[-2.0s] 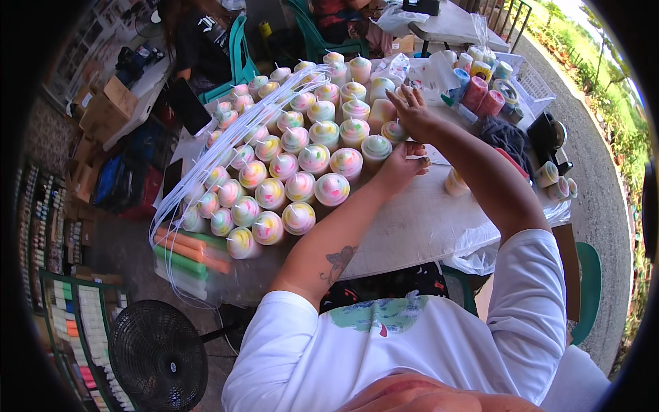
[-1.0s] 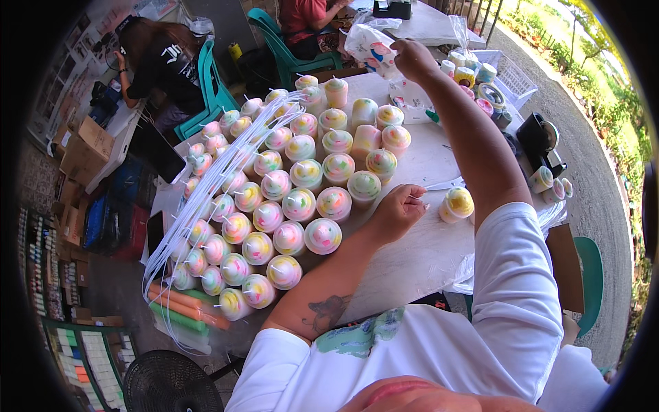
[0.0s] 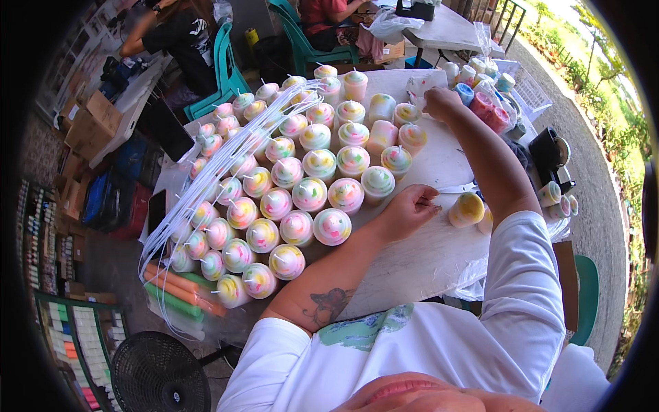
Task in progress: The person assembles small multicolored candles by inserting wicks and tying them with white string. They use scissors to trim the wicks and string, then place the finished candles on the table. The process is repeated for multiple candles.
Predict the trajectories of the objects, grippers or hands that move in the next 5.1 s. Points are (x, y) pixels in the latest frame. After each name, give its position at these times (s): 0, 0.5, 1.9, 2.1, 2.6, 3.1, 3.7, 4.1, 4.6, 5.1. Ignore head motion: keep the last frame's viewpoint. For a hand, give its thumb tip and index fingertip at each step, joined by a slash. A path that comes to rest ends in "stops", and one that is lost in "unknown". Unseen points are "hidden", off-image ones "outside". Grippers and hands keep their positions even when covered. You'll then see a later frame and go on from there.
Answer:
crumpled white plastic bag: (424, 87) (499, 89) stops
small bottle with green cap: (457, 124) (452, 121) (518, 48) (492, 82) hidden hidden hidden (496, 91) hidden hidden
pastel swirl candle: (408, 114) (408, 114) (408, 114) (408, 114) (404, 112) (390, 80) (362, 76) stops
right hand: (425, 120)/(427, 103) (457, 132)/(454, 123) (518, 56)/(516, 39) (495, 91)/(488, 69) (412, 120)/(403, 93) (386, 75)/(390, 70) (362, 94)/(366, 63) (499, 81)/(490, 66) (425, 135)/(394, 104) (365, 102)/(378, 88)

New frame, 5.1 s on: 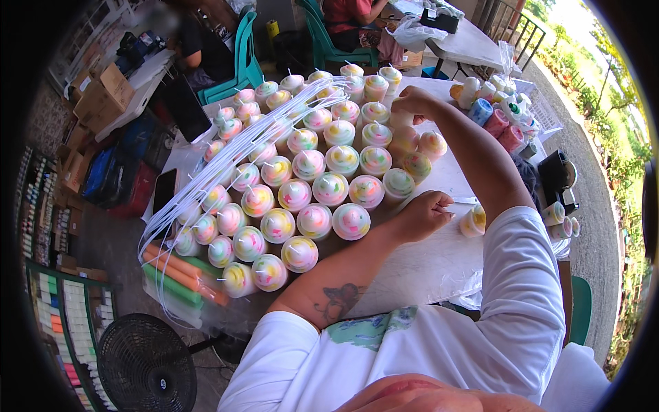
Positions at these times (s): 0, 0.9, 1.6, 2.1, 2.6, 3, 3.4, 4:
pastel swirl candle: (402, 113) (399, 94) stops
pastel swirl candle: (431, 145) hidden (430, 107) (412, 82) stops
pastel swirl candle: (405, 141) (405, 141) (405, 141) (404, 141) (390, 111) stops
pastel swirl candle: (416, 166) (416, 166) (416, 166) (416, 166) (416, 166) (417, 166) (437, 93) (434, 89)
right hand: (388, 106)/(401, 94) (359, 106)/(376, 87) (427, 119)/(430, 92) (405, 128)/(409, 103) (392, 128)/(393, 95) (432, 184)/(405, 150) (430, 102)/(441, 89) (394, 154)/(373, 121)

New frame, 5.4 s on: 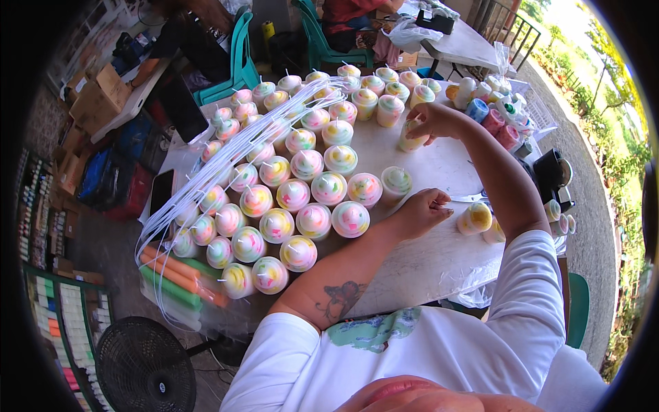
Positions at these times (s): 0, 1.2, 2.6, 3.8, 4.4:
pastel swirl candle: (413, 135) (412, 109) stops
pastel green swirl candle: (395, 182) (432, 101) (442, 103) stops
pastel swirl candle: (350, 219) (350, 219) (346, 218) (435, 119) (435, 119)
pastel swirl candle: (340, 160) (340, 160) (340, 160) (365, 163) (434, 118)
left hand: (450, 214)/(447, 203) (449, 214)/(446, 204) (443, 219)/(445, 203) (449, 218)/(450, 206) (445, 228)/(446, 212)
right hand: (406, 139)/(407, 119) (426, 107)/(431, 83) (359, 236)/(341, 195) (373, 177)/(363, 147) (434, 135)/(435, 112)

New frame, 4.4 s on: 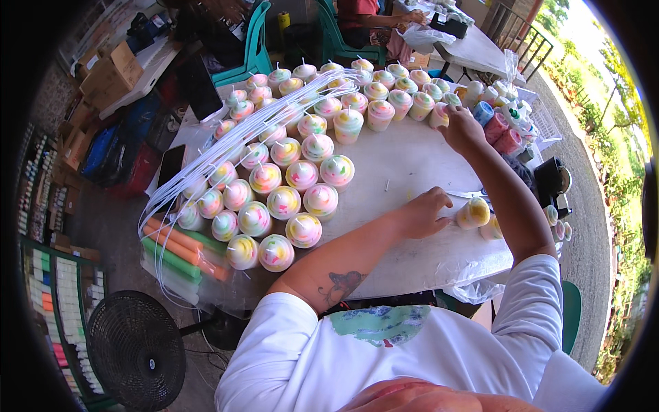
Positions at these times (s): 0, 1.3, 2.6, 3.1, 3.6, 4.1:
pastel swirl candle: (442, 115) (464, 122) stops
pastel swirl candle: (337, 170) (326, 194) hidden hidden hidden hidden
pastel swirl candle: (303, 230) (282, 249) (304, 247) (304, 247) (304, 247) hidden
yellow-topped swirl candle: (473, 213) (473, 213) (473, 213) (436, 227) (387, 242) (330, 258)
pink and yellow swirl candle: (492, 227) (492, 227) (492, 227) (488, 216) (478, 213) (352, 261)
dark gray cloth: (521, 172) (521, 172) (521, 172) (521, 172) (499, 171) (553, 147)
red box cutter: (515, 198) (515, 198) (510, 193) (501, 189) hidden hidden
left hand: (445, 221)/(447, 205) (295, 265)/(271, 242) (449, 252)/(467, 204) (486, 240)/(492, 200) (474, 236)/(475, 199) (357, 277)/(338, 239)
right hand: (441, 131)/(443, 110) (344, 205)/(335, 170) (522, 205)/(520, 192) (507, 205)/(512, 190) (511, 164)/(518, 159) (572, 142)/(569, 138)

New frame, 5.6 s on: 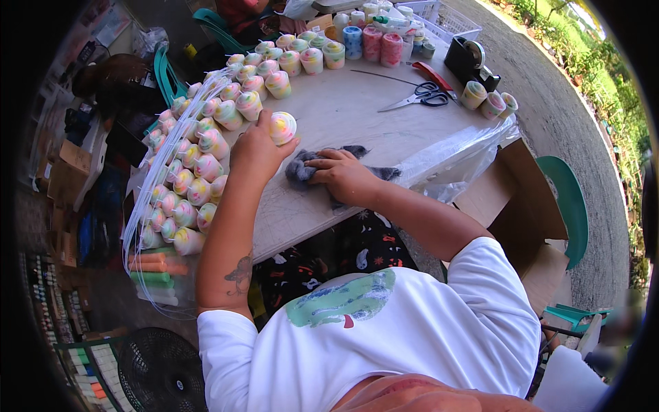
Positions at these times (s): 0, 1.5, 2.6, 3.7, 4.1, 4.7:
crumpled white plastic bag: (394, 21) (394, 21) (394, 21) (394, 21) (394, 19) (396, 0)
small bottle with green cap: (385, 21) (385, 21) (385, 21) (385, 21) (383, 17) outside
pink and yellow swirl candle: (281, 128) hidden (302, 127) stops
black-handled scissors: (417, 98) (397, 45) (345, 99) stops
dark gray cloth: (327, 168) (365, 129) (453, 162) (434, 123) stops
left hand: (295, 141)/(270, 116) (392, 58)/(389, 51) (416, 94)/(414, 86) (383, 170)/(384, 151) stops
right hand: (329, 183)/(312, 182) (327, 140)/(312, 125) (454, 156)/(459, 142) (405, 38)/(393, 12) (411, 28)/(401, 12) (402, 17)/(403, 0)

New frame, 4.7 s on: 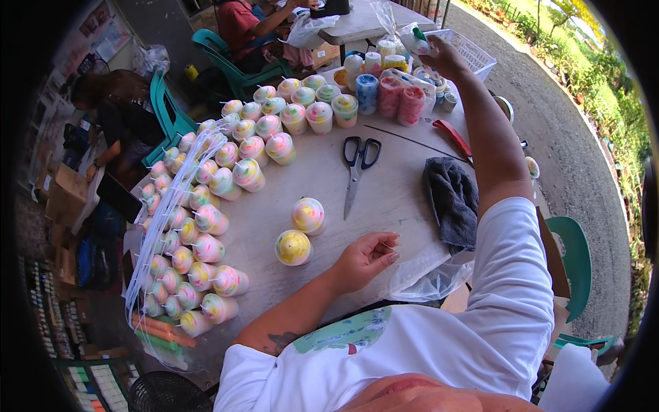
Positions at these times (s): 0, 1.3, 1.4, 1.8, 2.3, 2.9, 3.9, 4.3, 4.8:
white printed packet: (407, 79) (400, 67) (390, 45) hidden hidden hidden hidden hidden hidden
crumpled white plastic bag: (418, 41) (480, 47) (471, 40) (424, 34) (421, 64) stops
small bottle with green cap: (420, 37) (488, 48) (480, 41) (425, 38) (410, 78) stops
black-handled scissors: (356, 169) (356, 169) (356, 169) (356, 169) (356, 169) (356, 152) (359, 214) stops
dark gray cloth: (452, 202) (452, 202) (452, 202) (452, 202) (452, 202) (449, 188) (426, 216) stops
thin metal rod: (414, 142) (414, 142) (414, 142) (414, 142) (414, 142) (414, 142) (391, 143) (524, 87) (431, 42)
left hand: (393, 257)/(397, 238) (431, 99)/(418, 80) (425, 86)/(413, 71) (423, 92)/(417, 80) (400, 275)/(412, 241) (362, 170)/(345, 147) (364, 232)/(363, 219) (363, 227)/(363, 218) (364, 225)/(365, 219)
right hand: (422, 59)/(424, 37) (464, 61)/(477, 47) (461, 57)/(477, 42) (426, 53)/(430, 30) (438, 75)/(430, 58) (440, 193)/(429, 173) (419, 152)/(417, 148) (528, 85)/(525, 85) (435, 45)/(432, 46)

